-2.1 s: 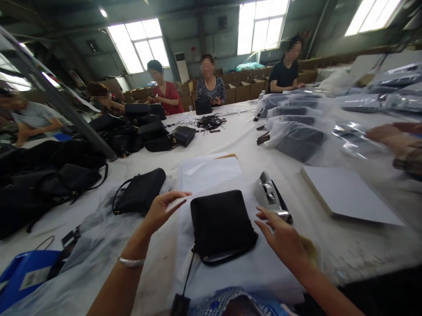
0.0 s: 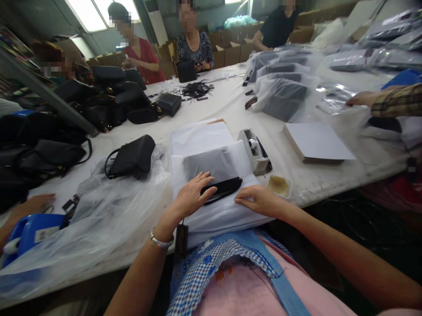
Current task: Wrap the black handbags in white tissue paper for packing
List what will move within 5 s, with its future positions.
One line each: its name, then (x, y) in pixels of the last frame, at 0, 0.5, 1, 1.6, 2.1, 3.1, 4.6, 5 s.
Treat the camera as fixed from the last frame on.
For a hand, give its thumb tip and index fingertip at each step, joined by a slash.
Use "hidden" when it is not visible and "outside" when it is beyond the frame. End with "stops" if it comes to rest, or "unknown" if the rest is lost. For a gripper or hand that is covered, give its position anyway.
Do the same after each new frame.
left hand: (216, 189)/(216, 179) (209, 185)/(214, 178) (209, 187)/(212, 177) (209, 188)/(212, 178) (205, 178)/(210, 186) (198, 181)/(196, 185) (187, 167)/(190, 163) (211, 181)/(215, 170)
right hand: (236, 201)/(234, 203) (196, 225)/(192, 223) (203, 233)/(195, 224) (223, 232)/(222, 233) (219, 190)/(218, 191) (231, 168)/(230, 169) (227, 160)/(228, 162) (238, 157)/(235, 153)

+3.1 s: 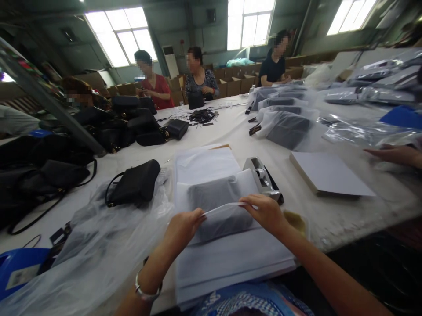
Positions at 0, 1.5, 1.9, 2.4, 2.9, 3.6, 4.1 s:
left hand: (205, 217)/(202, 220) (193, 199)/(197, 194) (219, 215)/(222, 203) stops
right hand: (241, 203)/(240, 203) (236, 191)/(237, 193) (247, 189)/(244, 184) (271, 184)/(269, 187) (285, 202)/(281, 203) (281, 204)/(272, 203) (231, 190)/(234, 187)

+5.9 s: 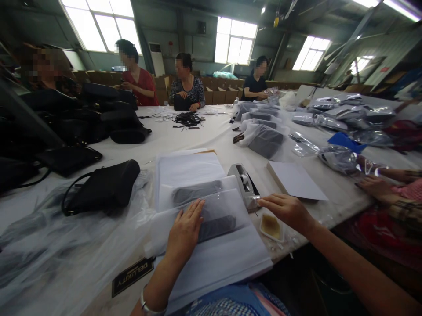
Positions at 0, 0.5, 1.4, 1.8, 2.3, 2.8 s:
black handbag: (203, 211) (186, 213) (192, 217) (201, 211) (198, 171) (205, 156)
white tissue paper sheet: (199, 213) (185, 213) (192, 217) (200, 211) (198, 170) (205, 155)
left hand: (200, 217)/(204, 201) (182, 212)/(183, 191) (178, 208)/(180, 190) (207, 207)/(201, 189) (166, 181)/(162, 166) (179, 170)/(164, 157)
right hand: (268, 204)/(257, 204) (198, 222)/(199, 219) (207, 186)/(208, 184) (217, 232)/(205, 216) (210, 163)/(208, 158) (212, 156)/(210, 150)

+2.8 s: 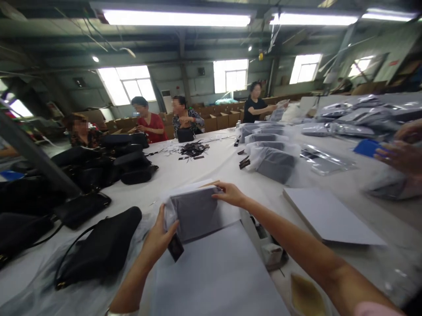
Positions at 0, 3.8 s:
black handbag: (196, 213) (256, 158)
white tissue paper sheet: (196, 212) (255, 156)
right hand: (213, 197)/(211, 189) (196, 274)/(190, 264)

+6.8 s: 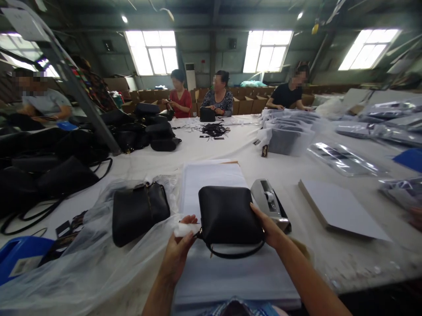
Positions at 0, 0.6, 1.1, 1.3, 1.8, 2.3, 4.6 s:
white tissue paper sheet: (228, 246) (228, 246) (228, 246) (228, 246) (228, 246) (228, 246) (212, 185)
left hand: (191, 230)/(189, 216) (192, 228)/(185, 214) (198, 243)/(197, 238) (227, 235)/(227, 217) (228, 232)/(228, 214) (227, 233)/(227, 214) (220, 227)/(223, 212)
right hand: (249, 205)/(241, 208) (246, 210)/(248, 197) (245, 213)/(248, 197) (246, 216)/(247, 202) (300, 239)/(300, 228) (290, 265)/(290, 249) (227, 163)/(225, 163)

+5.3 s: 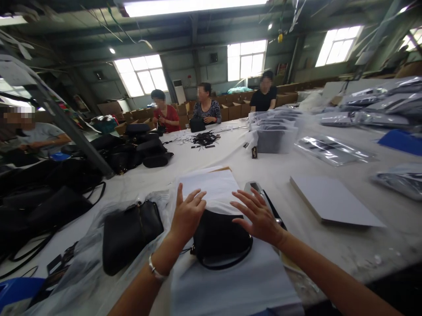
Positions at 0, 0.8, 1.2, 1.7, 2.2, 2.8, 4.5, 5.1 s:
white tissue paper sheet: (218, 206) (217, 226) (219, 238) (219, 238) (218, 239) (218, 229) (216, 233) (216, 228)
left hand: (204, 204)/(208, 206) (224, 253)/(225, 232) (224, 266)/(226, 247) (224, 265)/(225, 246) (222, 275)/(218, 262) (210, 252)/(207, 248) (207, 251)/(207, 248) (208, 246)/(204, 245)
right hand: (237, 217)/(229, 205) (244, 244)/(230, 244) (260, 309)/(250, 290) (256, 306)/(256, 306) (245, 256)/(245, 252) (234, 242)/(232, 238) (233, 264)/(231, 255) (239, 230)/(236, 230)

